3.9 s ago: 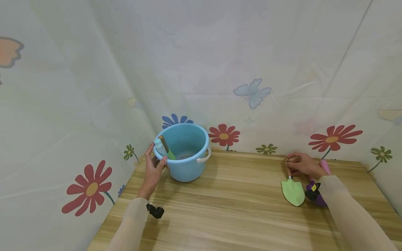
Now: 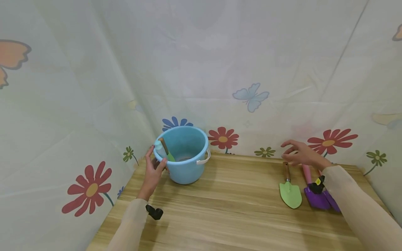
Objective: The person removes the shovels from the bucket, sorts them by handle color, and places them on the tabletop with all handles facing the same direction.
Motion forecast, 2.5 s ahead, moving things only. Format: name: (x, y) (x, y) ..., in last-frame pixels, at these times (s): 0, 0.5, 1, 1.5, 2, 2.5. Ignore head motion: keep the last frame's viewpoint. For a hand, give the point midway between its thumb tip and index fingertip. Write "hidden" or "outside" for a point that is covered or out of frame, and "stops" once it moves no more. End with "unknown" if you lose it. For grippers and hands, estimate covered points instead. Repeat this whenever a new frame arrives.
right hand: (275, 151) (271, 147) (267, 142) (260, 138) (253, 134) (242, 128)

